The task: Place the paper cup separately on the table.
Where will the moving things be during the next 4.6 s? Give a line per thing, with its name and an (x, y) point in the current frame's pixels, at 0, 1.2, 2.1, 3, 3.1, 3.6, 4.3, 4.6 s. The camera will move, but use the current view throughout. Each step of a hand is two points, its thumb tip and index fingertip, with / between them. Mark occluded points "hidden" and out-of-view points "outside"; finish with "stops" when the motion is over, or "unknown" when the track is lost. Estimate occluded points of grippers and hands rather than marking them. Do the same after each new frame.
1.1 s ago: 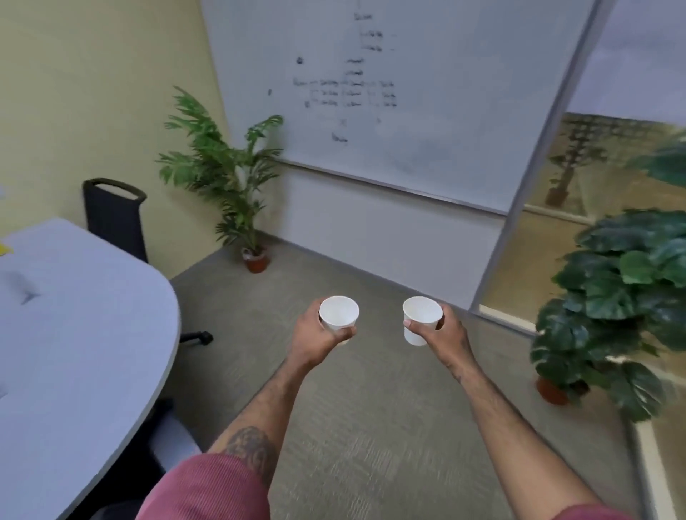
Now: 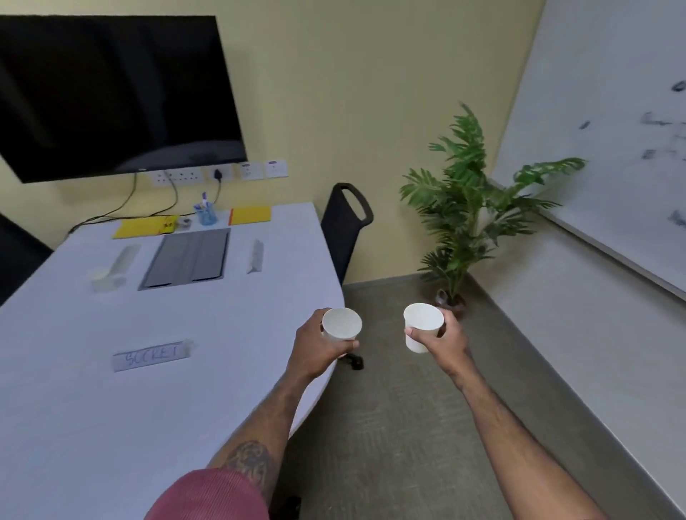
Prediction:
white paper cup: (422, 325) (234, 306) (217, 333) stops
white paper cup: (341, 328) (173, 328) (164, 349) (221, 269) (241, 255) (332, 208) (328, 190) (316, 184)
left hand: (358, 345)/(338, 314) (195, 334)/(167, 320) (184, 351)/(152, 344) (238, 273)/(212, 263) (256, 259)/(233, 249) (344, 211)/(329, 199) (338, 191)/(325, 184) (325, 184)/(313, 177)
right hand: (406, 332)/(427, 311) (227, 318)/(234, 297) (217, 344)/(220, 323) (242, 285)/(235, 261) (255, 273)/(250, 251) (334, 222)/(329, 206) (331, 202)/(324, 188) (320, 194)/(312, 183)

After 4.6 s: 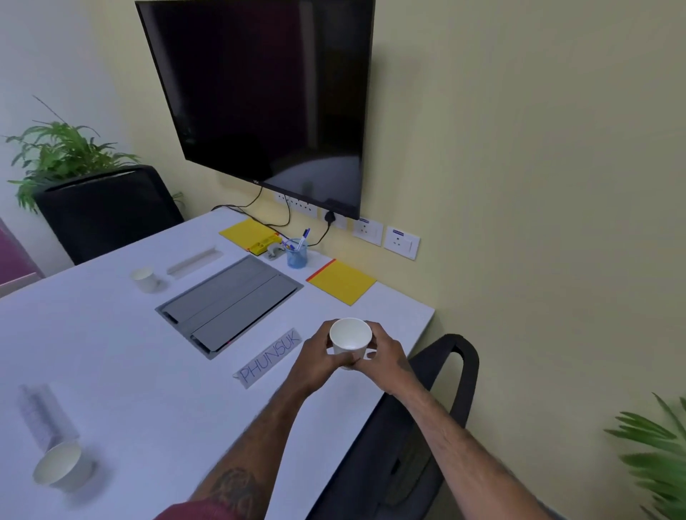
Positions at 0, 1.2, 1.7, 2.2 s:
white paper cup: (350, 339) (334, 307) (312, 315) (311, 315)
left hand: (357, 358)/(350, 326) (327, 353)/(299, 349) (322, 368)/(296, 364) (323, 368)/(298, 363)
right hand: (342, 364)/(358, 327) (335, 321)/(334, 297) (313, 329)/(314, 306) (320, 332)/(316, 305)

